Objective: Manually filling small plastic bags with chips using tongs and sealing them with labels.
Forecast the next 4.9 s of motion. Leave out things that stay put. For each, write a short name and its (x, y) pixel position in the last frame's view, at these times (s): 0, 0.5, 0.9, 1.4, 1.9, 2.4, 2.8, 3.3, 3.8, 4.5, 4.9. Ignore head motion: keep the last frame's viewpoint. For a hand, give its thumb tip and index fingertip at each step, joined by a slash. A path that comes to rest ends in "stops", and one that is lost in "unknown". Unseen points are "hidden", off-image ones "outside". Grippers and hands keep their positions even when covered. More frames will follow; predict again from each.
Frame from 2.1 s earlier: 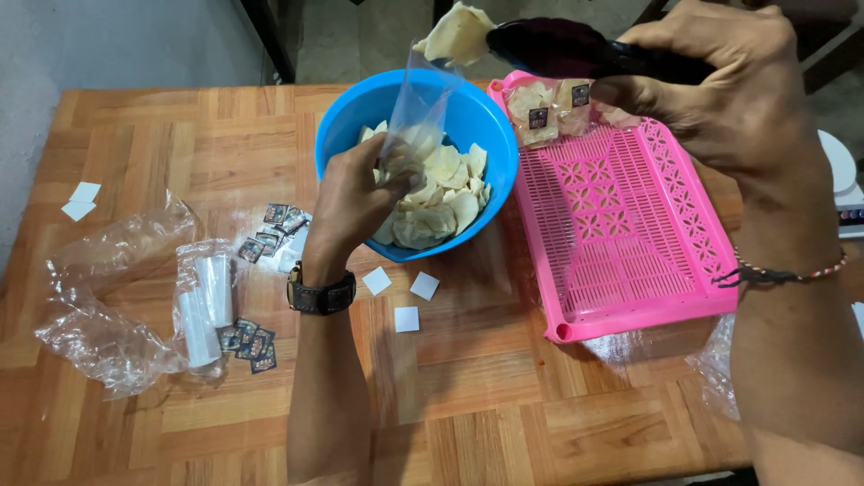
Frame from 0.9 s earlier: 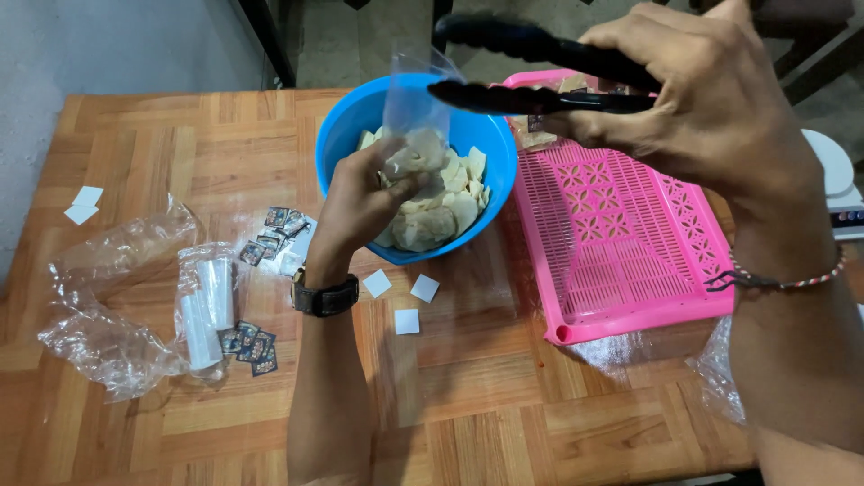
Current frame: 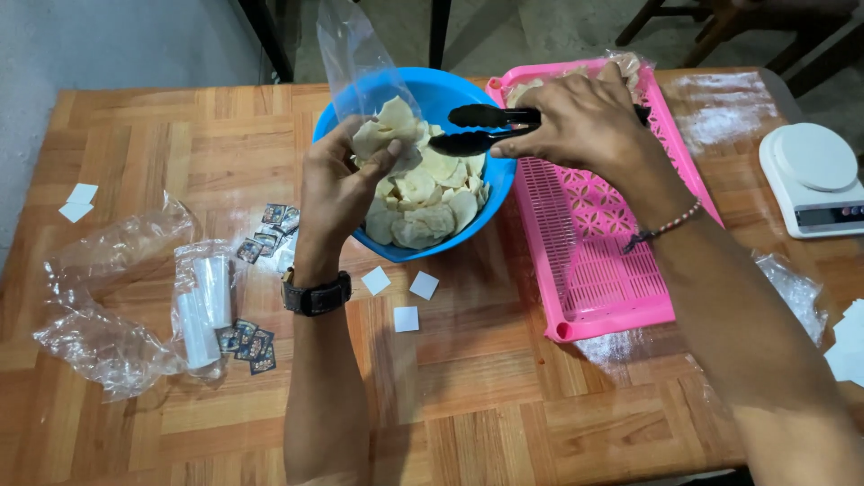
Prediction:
black tongs: (527, 124) (471, 117) (459, 125) (459, 128) (491, 127) (565, 65) (553, 33) (533, 76) (535, 78) (522, 49) (433, 56)
clear plastic bag of chips: (371, 94) (370, 93) (375, 96) (368, 96) (379, 102) (406, 114) (420, 122) (419, 125) (414, 127) (410, 105) (414, 122)
pale chip: hidden hidden hidden hidden (426, 116) (474, 52) (445, 31) (428, 68) (413, 116) (415, 109) (421, 114)
left hand: (402, 142)/(400, 127) (396, 144)/(394, 132) (400, 152)/(393, 138) (392, 149)/(384, 138) (399, 160)/(386, 150) (414, 175)/(404, 155) (425, 179)/(412, 162) (427, 173)/(417, 146) (424, 171)/(408, 146) (426, 167)/(410, 145) (430, 167)/(417, 122)
right hand: (491, 151)/(523, 128) (446, 118)/(507, 121) (441, 128)/(500, 122) (445, 142)/(498, 141) (473, 139)/(514, 142) (552, 94)/(563, 71) (539, 65)/(561, 61) (523, 107)/(539, 84) (513, 114)/(532, 70) (494, 98)/(510, 81) (458, 88)/(467, 86)

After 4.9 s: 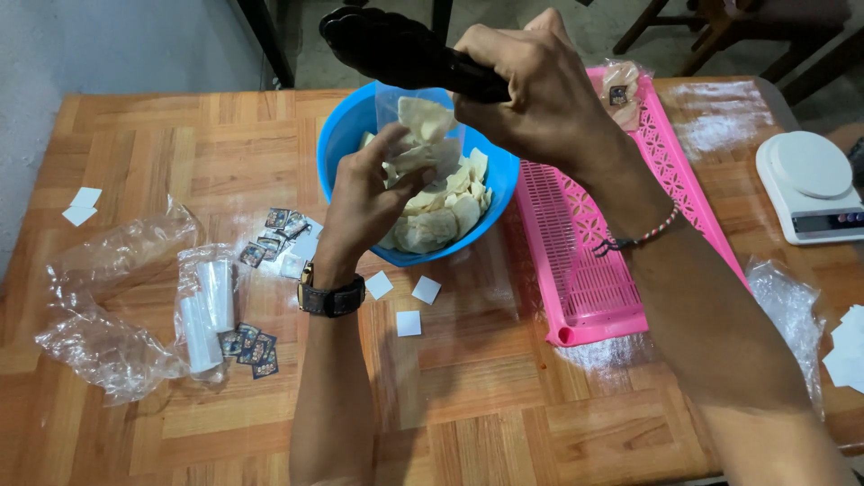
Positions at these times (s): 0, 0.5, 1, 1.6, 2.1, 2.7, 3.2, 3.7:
black tongs: (439, 65) (436, 78) (496, 63) (612, 65) (545, 133) (498, 145) (521, 142) (501, 131)
clear plastic bag of chips: (419, 128) (416, 140) (438, 136) (424, 113) (370, 96) (383, 101) stops
left hand: (434, 173)/(421, 129) (438, 183)/(433, 156) (441, 179)/(432, 165) (426, 162)/(424, 145) (397, 147)/(396, 120) (403, 152)/(403, 127) stops
right hand: (464, 96)/(472, 94) (467, 98)/(477, 90) (507, 96)/(537, 94) (633, 65)/(595, 94) (507, 162)/(528, 113) (475, 178)/(532, 153) (493, 174)/(528, 160) (490, 164)/(497, 124)

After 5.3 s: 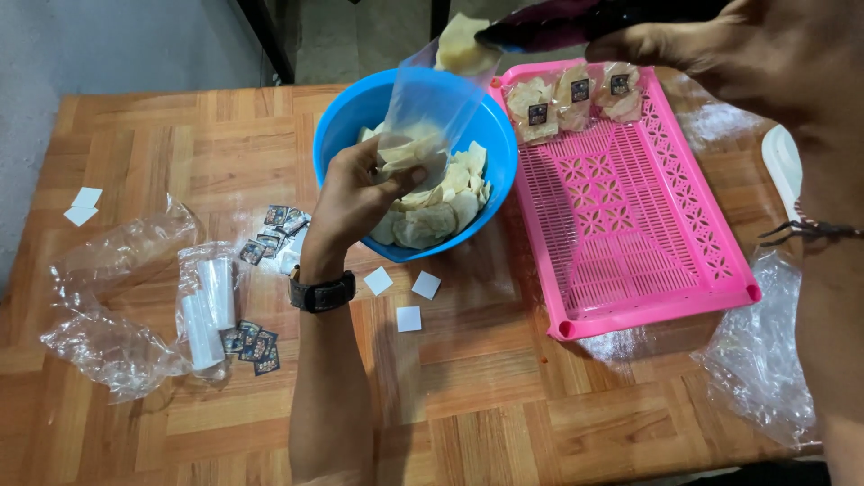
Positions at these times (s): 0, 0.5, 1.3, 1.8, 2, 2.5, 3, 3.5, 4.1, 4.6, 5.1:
black tongs: (614, 16) (557, 79) (498, 115) (574, 42) (622, 15) (556, 118) (498, 120) (473, 123) (492, 136) (557, 109) (620, 23)
clear plastic bag of chips: (427, 121) (438, 130) (437, 144) (425, 130) (405, 113) (368, 99) (346, 103) (316, 99) (353, 103) (401, 115) (408, 121)
pale chip: (463, 45) (443, 131) hidden hidden hidden hidden hidden hidden hidden hidden hidden
pale chip: hidden hidden hidden hidden hidden hidden hidden hidden (428, 139) (434, 104) (478, 21)
left hand: (426, 172)/(423, 145) (427, 180)/(421, 168) (426, 188)/(425, 157) (420, 177)/(423, 153) (417, 166)/(413, 139) (396, 148)/(390, 125) (380, 145)/(373, 129) (350, 135)/(338, 110) (383, 148)/(377, 129) (410, 162)/(408, 141) (413, 169)/(409, 148)
right hand: (607, 48)/(658, 60) (546, 110)/(572, 61) (492, 138)/(518, 96) (631, 68)/(567, 64) (612, 45)/(672, 66) (535, 165)/(545, 86) (494, 140)/(498, 108) (462, 149)/(450, 100) (467, 152)/(477, 131) (527, 129)/(533, 98) (638, 46)/(673, 27)

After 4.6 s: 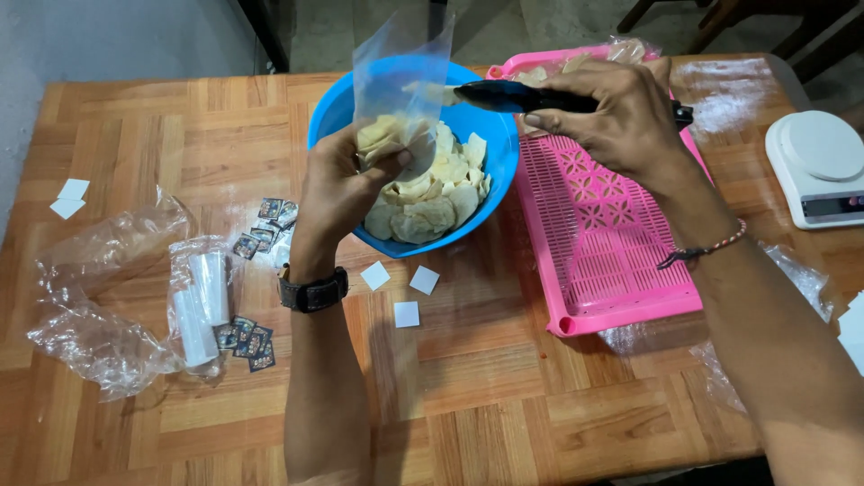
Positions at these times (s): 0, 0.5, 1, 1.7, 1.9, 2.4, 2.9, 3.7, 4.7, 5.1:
black tongs: (560, 100) (627, 9) (637, 24) (546, 78) (559, 72) (582, 54) (581, 61) (540, 71) (541, 71) (647, 46)
clear plastic bag of chips: (398, 105) (406, 111) (426, 117) (435, 130) (437, 135) (444, 134) (446, 137) (437, 128) (440, 130) (389, 91)
pale chip: (432, 93) (479, 6) (468, 64) (427, 135) (429, 136) (452, 126) (453, 135) (426, 135) (390, 106) (376, 95)
left hand: (407, 155)/(406, 133) (411, 162)/(406, 140) (414, 164)/(407, 153) (409, 175)/(407, 163) (418, 176)/(411, 162) (418, 175)/(421, 164) (421, 176)/(424, 148) (434, 168)/(431, 151) (426, 168)/(427, 147) (392, 139)/(390, 115)
right hand: (528, 120)/(535, 88) (646, 33)/(684, 13) (616, 55)/(624, 33) (545, 108)/(537, 48) (578, 102)/(544, 67) (584, 79)/(570, 50) (591, 75)/(571, 55) (554, 95)/(533, 48) (555, 114)/(546, 25) (597, 109)/(637, 10)

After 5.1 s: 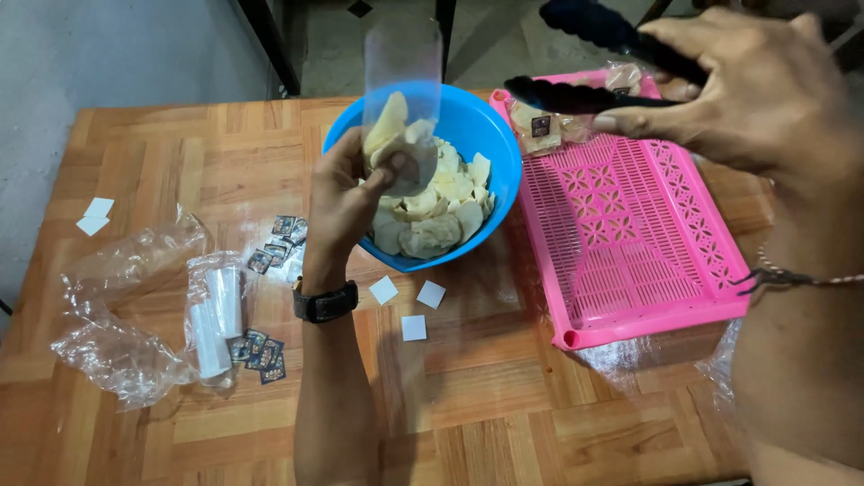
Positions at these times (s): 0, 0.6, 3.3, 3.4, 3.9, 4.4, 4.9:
black tongs: (641, 74) (500, 151) (471, 147) stops
clear plastic bag of chips: (401, 115) (392, 109) (436, 123) (433, 122) (478, 143) (515, 167) (518, 173)
left hand: (403, 160)/(401, 137) (407, 155)/(400, 132) (435, 167)/(431, 140) (433, 169)/(430, 140) (485, 183)/(479, 165) (514, 210)/(513, 186) (517, 180)/(526, 165)
right hand: (597, 131)/(632, 41) (430, 209)/(466, 128) (460, 384)/(466, 365) (478, 304)/(487, 293) (532, 157)/(544, 118) (556, 144)/(545, 143) (564, 140)/(555, 144)

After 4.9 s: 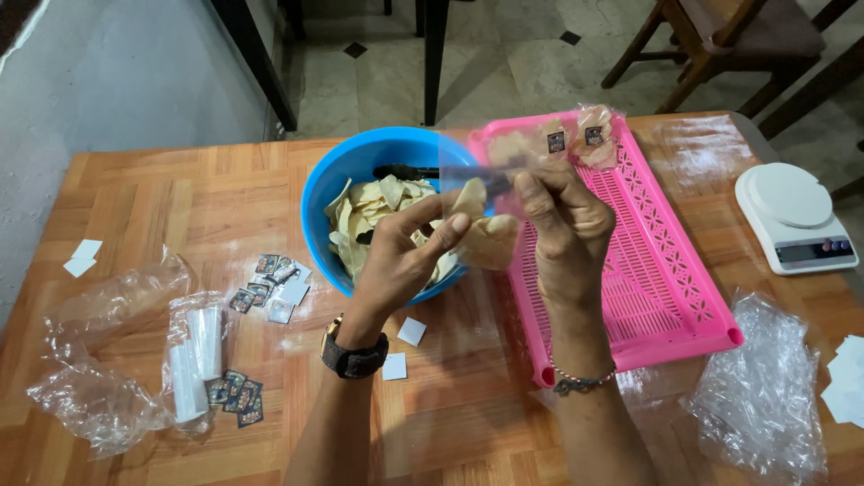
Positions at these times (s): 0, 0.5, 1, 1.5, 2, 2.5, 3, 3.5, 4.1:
clear plastic bag of chips: (479, 209) (481, 216) (457, 216) (453, 235) (487, 232) (492, 232) (488, 229) (488, 252) (451, 373)
left hand: (477, 216)/(487, 202) (452, 194)/(470, 195) (425, 187)/(441, 188) (434, 205)/(443, 218) (474, 262)/(473, 226) (481, 243)/(468, 197) (480, 239)/(464, 205) (450, 249)/(430, 192) (265, 314)/(269, 306)
right hand: (521, 178)/(514, 181) (526, 172)/(521, 188) (546, 168)/(582, 132) (498, 219)/(478, 181) (492, 212)/(494, 181) (507, 213)/(499, 203) (553, 219)/(503, 189) (505, 250)/(494, 237) (448, 351)/(460, 377)

